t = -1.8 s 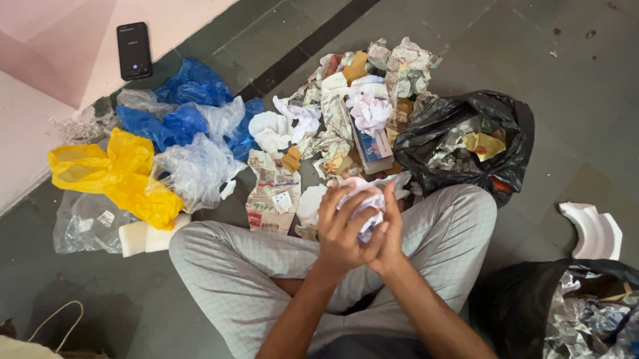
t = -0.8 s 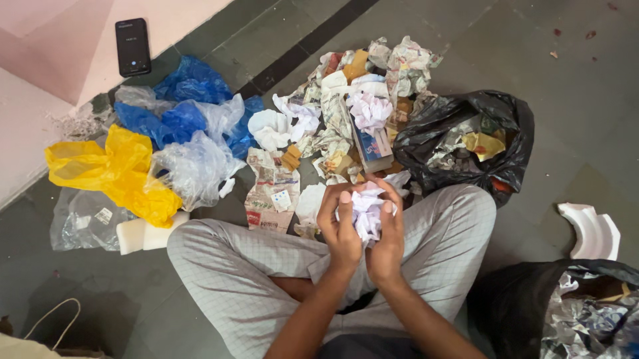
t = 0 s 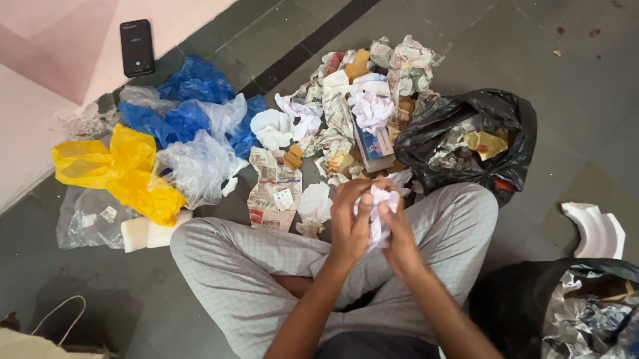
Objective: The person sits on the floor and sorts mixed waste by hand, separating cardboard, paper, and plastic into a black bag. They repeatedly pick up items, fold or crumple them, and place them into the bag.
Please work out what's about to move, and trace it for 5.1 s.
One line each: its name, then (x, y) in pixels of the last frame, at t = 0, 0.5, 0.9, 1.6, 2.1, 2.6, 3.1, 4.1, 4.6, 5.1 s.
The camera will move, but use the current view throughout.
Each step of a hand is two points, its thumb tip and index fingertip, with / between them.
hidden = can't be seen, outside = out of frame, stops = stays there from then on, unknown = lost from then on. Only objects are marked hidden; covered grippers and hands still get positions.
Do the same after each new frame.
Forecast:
large crumpled white paper ball: (376, 214) (497, 142) (454, 141) (458, 134) stops
small white paper scrap: (399, 179) (399, 179) (399, 179) (399, 179) (399, 179) (377, 180) (377, 166) (342, 213) (337, 210) (319, 207)
left hand: (367, 195)/(376, 185) (401, 194)/(402, 180) (429, 162)/(429, 155) (424, 225)/(422, 200) (367, 250)/(369, 244) (362, 246)/(363, 242) (363, 242)/(364, 235) (325, 219)/(329, 210) (345, 219)/(335, 194) (338, 200)/(327, 214)
right hand: (387, 205)/(383, 182) (496, 144)/(521, 139) (466, 152)/(468, 135) (464, 163)/(483, 128) (418, 166)/(413, 155) (395, 191)/(390, 180) (387, 172)/(387, 158) (355, 206)/(342, 204) (346, 219)/(339, 198) (336, 229)/(331, 206)

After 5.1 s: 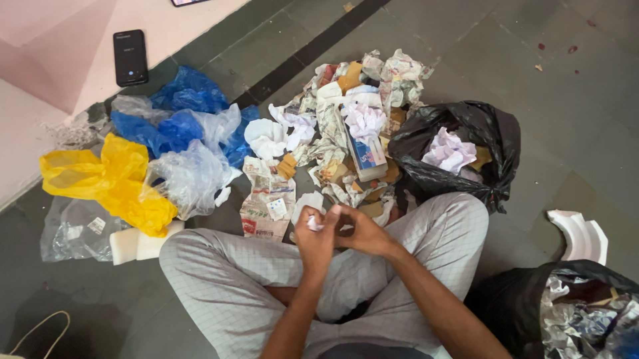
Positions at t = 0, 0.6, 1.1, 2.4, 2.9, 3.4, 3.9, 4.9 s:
small white paper scrap: (315, 223) (337, 225) hidden hidden hidden hidden hidden hidden
crumpled pale lilac paper sheet: (365, 121) (365, 121) (365, 121) (365, 121) (365, 121) (365, 121) (365, 121) (351, 140)
small black garbage bag: (456, 154) (456, 154) (456, 154) (468, 143) (467, 139) (461, 144) stops
left hand: (334, 212)/(323, 226) (346, 222)/(333, 188) (330, 252)/(327, 234) (421, 159)/(415, 114) (408, 159)/(419, 105) (345, 227)/(353, 214) (324, 245)/(328, 238) (326, 241)/(330, 235)
right hand: (331, 241)/(326, 218) (346, 223)/(333, 212) (456, 160)/(463, 142) (452, 178)/(472, 120) (453, 172)/(463, 113) (393, 180)/(393, 171) (358, 169)/(357, 141) (354, 161)/(359, 144)

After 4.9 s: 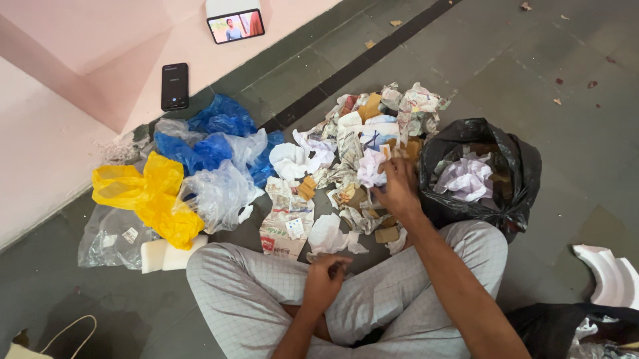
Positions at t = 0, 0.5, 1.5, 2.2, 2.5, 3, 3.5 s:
crumpled pale lilac paper sheet: (372, 168) (344, 202) (341, 221) (347, 214) (349, 209) (349, 209) (335, 209)
left hand: (344, 266)/(348, 260) (339, 245)/(315, 218) (325, 230)/(315, 213) (306, 223)/(305, 210) (304, 220)/(302, 203) (322, 218)/(313, 200) (265, 206)/(269, 204)
right hand: (374, 188)/(379, 172) (348, 224)/(352, 191) (359, 225)/(363, 202) (376, 211)/(381, 193) (383, 204)/(389, 182) (375, 210)/(385, 177) (384, 202)/(391, 185)

